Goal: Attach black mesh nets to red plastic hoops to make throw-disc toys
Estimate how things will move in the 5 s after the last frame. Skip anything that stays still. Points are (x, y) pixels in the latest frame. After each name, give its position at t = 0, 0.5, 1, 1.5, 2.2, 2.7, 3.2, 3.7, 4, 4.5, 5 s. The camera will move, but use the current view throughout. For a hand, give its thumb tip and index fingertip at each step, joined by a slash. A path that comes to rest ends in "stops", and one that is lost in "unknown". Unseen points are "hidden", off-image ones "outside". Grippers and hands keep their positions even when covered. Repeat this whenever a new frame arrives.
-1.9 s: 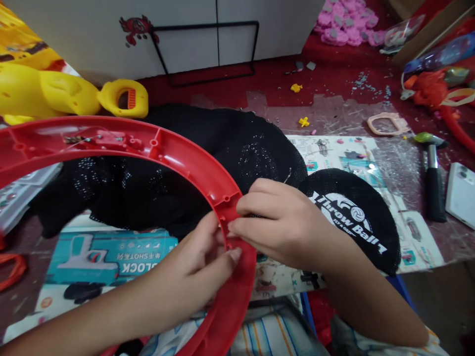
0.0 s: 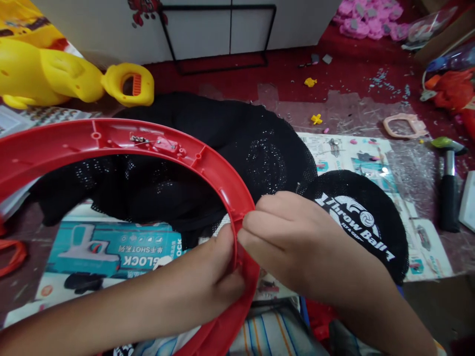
red plastic hoop: (117, 247) (124, 247) (122, 253) (122, 248) (113, 258) (114, 248) (129, 249) (115, 240) (124, 246) (129, 249) (120, 249)
left hand: (242, 268)/(258, 244) (258, 271)/(262, 242) (249, 247)/(249, 224) (231, 263)/(242, 235) (251, 237)/(248, 214) (238, 252)/(249, 221) (254, 266)/(259, 235) (234, 250)/(245, 210) (239, 283)/(258, 246) (253, 239)/(253, 220) (240, 262)/(254, 233)
right hand: (248, 237)/(266, 257) (246, 226)/(253, 234) (243, 227)/(250, 235) (249, 223)/(248, 236) (246, 225)/(251, 235) (258, 213)/(256, 227) (255, 214)/(255, 227) (258, 214)/(255, 222) (254, 223)/(259, 233) (250, 223)/(257, 233) (254, 215)/(251, 225)

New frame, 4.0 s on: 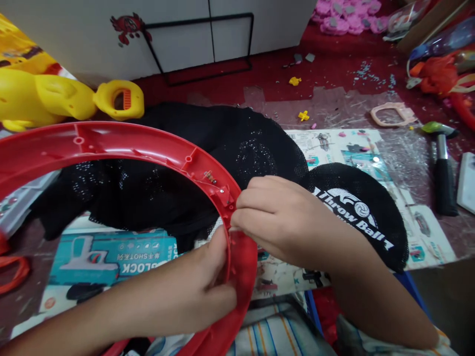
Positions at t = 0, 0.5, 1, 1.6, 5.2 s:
black mesh net with Throw Ball logo: (353, 214) (353, 214) (353, 214) (353, 214) (414, 225)
left hand: (233, 280)/(251, 243) (244, 235)/(244, 217) (233, 260)/(246, 230) (244, 261)/(246, 248) unknown
right hand: (241, 218)/(248, 229) (239, 220)/(247, 229) (240, 211)/(240, 222) (237, 211)/(244, 221) (464, 247)/(435, 229)

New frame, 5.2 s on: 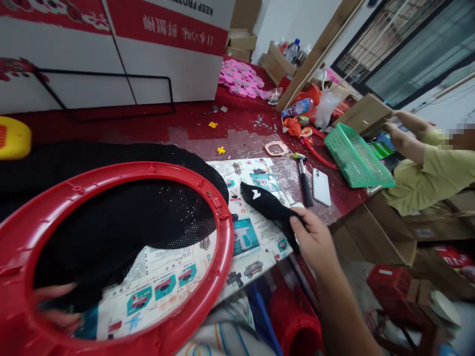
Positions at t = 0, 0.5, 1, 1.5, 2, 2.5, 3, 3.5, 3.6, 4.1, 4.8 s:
red plastic hoop: hidden hidden (164, 249) (164, 249) (169, 234) (166, 226) (165, 226) (169, 225) (169, 225) (171, 224) (171, 221)
black mesh net with Throw Ball logo: (271, 210) (292, 228) (182, 284) (168, 278) (159, 206) (157, 202) (156, 201) (161, 201) (161, 201) (162, 202) (163, 197)
right hand: (291, 216)/(284, 210) (328, 206)/(318, 214) unknown

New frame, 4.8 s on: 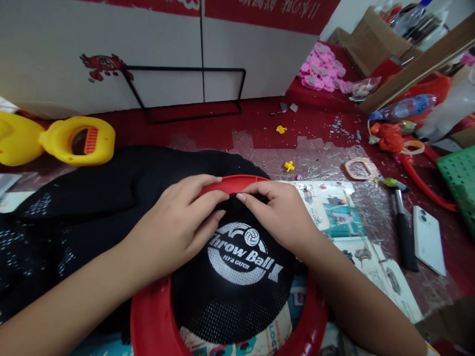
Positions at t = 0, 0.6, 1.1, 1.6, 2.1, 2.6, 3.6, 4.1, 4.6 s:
red plastic hoop: (229, 275) (227, 274) (228, 274) (225, 276) (224, 278) (225, 276) (221, 271) (220, 268) (216, 271)
left hand: (216, 209)/(226, 197) (216, 210)/(229, 193) (218, 211)/(228, 194) (219, 216)/(237, 193) (232, 211)/(242, 193) (236, 210)/(243, 191) (266, 192)/(255, 196) (264, 193)/(251, 196) (273, 192)/(267, 191)
right hand: (241, 192)/(236, 196) (244, 188)/(245, 198) (249, 189)/(248, 193) (259, 188)/(255, 196) (258, 190)/(257, 197) (260, 187)/(258, 193) (276, 196)/(270, 191) (274, 197)/(269, 191) (279, 206)/(281, 209)

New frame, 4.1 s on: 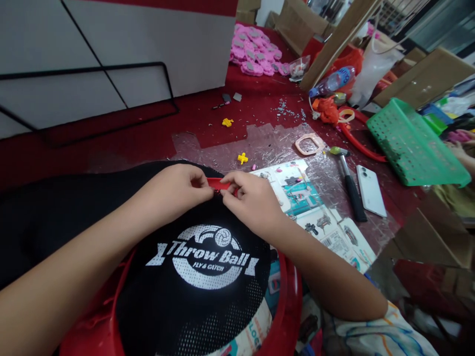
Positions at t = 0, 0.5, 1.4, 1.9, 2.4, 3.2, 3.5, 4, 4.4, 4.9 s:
red plastic hoop: (187, 282) (185, 291) (193, 283) (194, 281) (194, 281) (214, 309) (218, 298) (211, 286) (213, 284) (214, 282)
black mesh net with Throw Ball logo: (197, 270) (195, 272) (199, 268) (200, 267) (200, 267) (204, 293) (208, 293) (205, 285) (207, 282) (208, 275)
left hand: (213, 190)/(202, 196) (221, 187)/(220, 186) (227, 192)/(217, 197) unknown
right hand: (226, 191)/(220, 186) (233, 199)/(238, 200) (239, 194)/(238, 201) (240, 194)/(240, 200) (239, 194)/(240, 201) (222, 216)/(227, 220) (223, 214)/(224, 215) (214, 215)/(216, 215) (226, 207)/(217, 201) (225, 202)/(214, 207)

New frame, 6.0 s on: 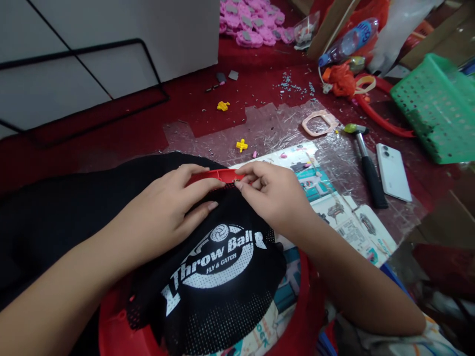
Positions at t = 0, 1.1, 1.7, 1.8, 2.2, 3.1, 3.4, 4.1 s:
red plastic hoop: (214, 275) (211, 279) (199, 279) (199, 277) (199, 271) stops
black mesh net with Throw Ball logo: (212, 268) (209, 273) (200, 275) (200, 273) (201, 267) stops
left hand: (213, 205)/(222, 183) (206, 203)/(218, 180) (210, 196)/(207, 178) (226, 187)/(223, 181) (227, 179)/(221, 184) (229, 175)/(222, 182) (228, 174)/(220, 181) (228, 178)/(221, 183)
right hand: (240, 182)/(233, 176) (238, 196)/(231, 187) (238, 189)/(231, 184) (240, 188)/(229, 183) (241, 183)/(234, 184) (241, 179)/(234, 176) (244, 179)/(235, 174) (242, 184)/(240, 182)

